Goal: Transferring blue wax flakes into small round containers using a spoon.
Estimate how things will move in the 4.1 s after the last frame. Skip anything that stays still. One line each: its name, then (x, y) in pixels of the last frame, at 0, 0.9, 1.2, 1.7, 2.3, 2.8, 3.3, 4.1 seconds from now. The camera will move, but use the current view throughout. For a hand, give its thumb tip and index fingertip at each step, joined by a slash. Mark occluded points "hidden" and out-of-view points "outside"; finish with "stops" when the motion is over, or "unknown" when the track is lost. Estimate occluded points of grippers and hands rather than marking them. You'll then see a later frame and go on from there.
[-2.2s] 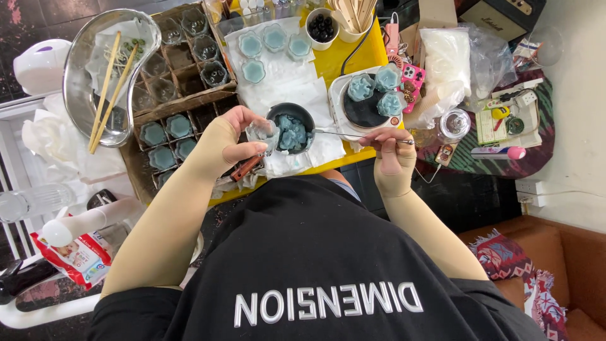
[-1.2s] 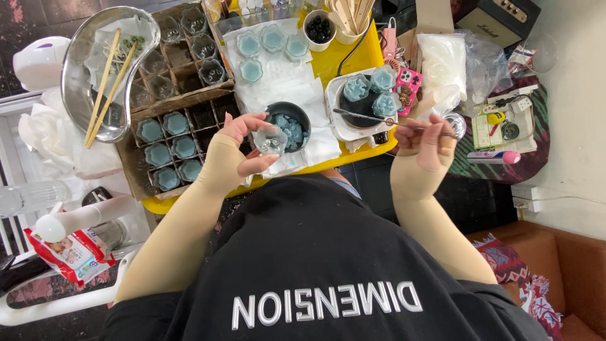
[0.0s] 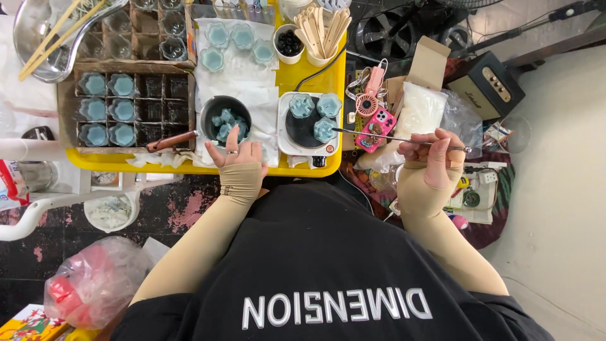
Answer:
long metal spoon: (400, 139) (413, 137) (414, 139) (409, 140) (417, 141) (415, 145) (404, 143) (402, 150)
small faceted glass cup: hidden (290, 137) (295, 134) (298, 132) (311, 107) stops
left hand: (262, 164)/(256, 150) (298, 152)/(281, 131) (305, 147)/(286, 129) (309, 148)/(286, 127) (279, 119)/(283, 94) (286, 114)/(303, 92) (284, 111)/(309, 93) (282, 111)/(304, 92)
right hand: (446, 143)/(440, 133) (462, 143)/(457, 134) (461, 145)/(456, 137) (455, 145)/(449, 136) (468, 148)/(460, 139) (461, 157)/(456, 147) (447, 159)/(444, 149) (440, 169)/(438, 159)

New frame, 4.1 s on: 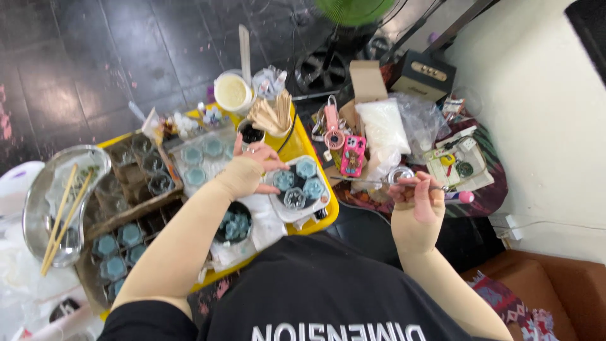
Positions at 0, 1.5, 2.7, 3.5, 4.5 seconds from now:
long metal spoon: (388, 183) (383, 192) (298, 198) (279, 208) (269, 221)
small faceted glass cup: (284, 179) (288, 178) (259, 204) (256, 204) (263, 204)
left hand: (275, 196)/(285, 172) (279, 195)/(284, 171) (260, 222)/(246, 198) stops
right hand: (427, 184)/(422, 176) (421, 192)/(413, 183) (318, 193)/(311, 194) (285, 212)/(278, 211) (281, 225)/(266, 227)

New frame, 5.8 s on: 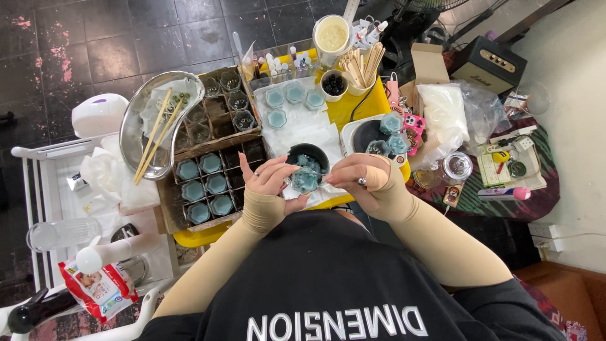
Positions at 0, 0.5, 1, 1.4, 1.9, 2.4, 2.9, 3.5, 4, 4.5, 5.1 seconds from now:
long metal spoon: (330, 181) (327, 194) (332, 201) (332, 190) (328, 170) (335, 164) (336, 167) (339, 168) (330, 178) stops
small faceted glass cup: (304, 180) (304, 182) (306, 189) (304, 181) (296, 170) (301, 167) hidden hidden hidden hidden hidden
left hand: (309, 196)/(296, 171) (310, 197)/(296, 175) (310, 201)/(293, 180) (309, 198)/(297, 172) (299, 186)/(291, 159) (288, 181)/(290, 154) (289, 158)/(297, 151) (280, 166)/(291, 153) (277, 176)/(290, 156) (280, 163)/(288, 157) (285, 158)/(293, 158)
right hand: (336, 182)/(335, 181) (335, 199)/(326, 196) (335, 210)/(328, 206) (343, 190)/(337, 192) (344, 167)/(338, 168) (353, 161)/(348, 160) (351, 168)/(344, 168) (353, 173)/(348, 171) (342, 186)/(339, 189) (343, 186)/(339, 190) (343, 191)/(339, 193)

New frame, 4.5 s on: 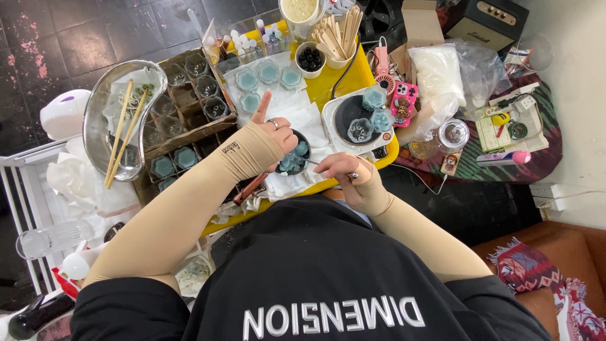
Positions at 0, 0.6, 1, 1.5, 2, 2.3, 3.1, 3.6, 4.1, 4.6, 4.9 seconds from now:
long metal spoon: (320, 165) (319, 168) (335, 153) (341, 153) (342, 148) (343, 149) (333, 157) (342, 160) (337, 162) (339, 162) (338, 168)
left hand: (270, 151)/(277, 144) (274, 146)/(282, 145) (281, 165)/(282, 143) (287, 160)/(286, 136) (290, 162)/(286, 141) (288, 162)/(283, 143) (280, 156)/(283, 139) (286, 143)/(281, 150) (286, 145)/(283, 152) (286, 153)/(287, 155) (283, 153)/(283, 156)
right hand: (333, 171)/(329, 175) (334, 176)/(329, 178) (362, 155)/(355, 152) (369, 152)/(364, 150) (373, 145)/(368, 141) (370, 147)/(364, 146) (352, 157)/(348, 155) (361, 160)/(355, 160) (350, 163)/(344, 165) (355, 163)/(350, 166) (350, 169)/(345, 172)

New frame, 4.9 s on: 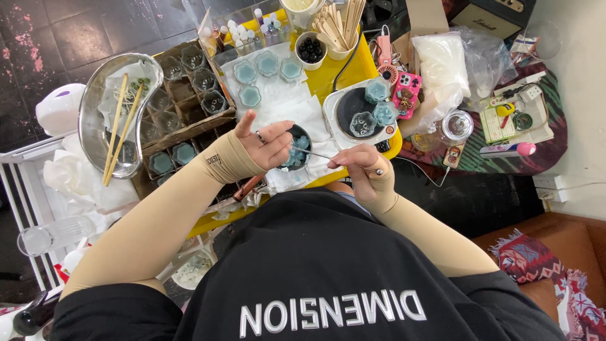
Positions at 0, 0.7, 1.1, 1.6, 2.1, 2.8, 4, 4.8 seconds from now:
long metal spoon: (333, 159) (329, 159) (328, 159) (343, 159) (372, 151) (442, 116) (435, 109) (450, 105)
small faceted glass cup: hidden hidden (277, 133) (271, 140) (279, 144) (318, 106) (338, 103) (338, 103)
left hand: (278, 144)/(278, 148) (279, 142)/(281, 147) (282, 152)/(269, 124) (277, 154)/(262, 132) (285, 158)/(268, 135) (317, 125)/(317, 92) (301, 111)/(327, 87) (345, 106)/(362, 78)
right hand: (346, 160)/(341, 163) (343, 161)/(336, 163) (340, 164)/(331, 162) (365, 161)/(358, 160) (406, 149)/(396, 146) (500, 114)/(493, 106) (492, 110)/(484, 103) (505, 105)/(498, 97)

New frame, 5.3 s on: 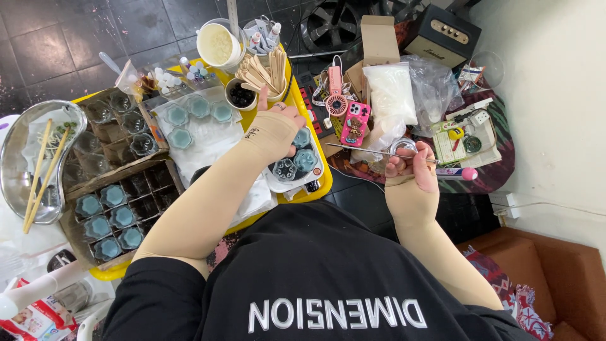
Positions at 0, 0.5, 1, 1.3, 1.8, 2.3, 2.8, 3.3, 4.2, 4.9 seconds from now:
long metal spoon: (383, 152) (384, 153) (373, 150) (361, 151) (365, 154) (367, 156) (368, 155) (365, 156) (290, 168) (250, 201)
faceted glass cup with blue wax: (301, 136) (297, 127) (242, 146) (231, 158) (237, 162) (239, 157) (239, 158) (240, 159) (188, 184) (211, 205)
left hand: (291, 154)/(298, 128) (296, 145)/(296, 119) (250, 160)/(240, 132) (239, 171)/(225, 148) (241, 176)/(240, 145) (240, 169)/(237, 149) (244, 172)/(242, 149) (244, 172)/(241, 149) (210, 191)/(193, 170) (233, 211)/(218, 189)
right hand: (427, 154)/(421, 146) (428, 156)/(423, 148) (417, 149)/(412, 140) (405, 146)/(399, 140) (407, 150)/(401, 143) (408, 153)/(404, 145) (408, 154)/(405, 147) (404, 154)/(401, 146) (334, 151)/(326, 149) (262, 198)/(256, 200)

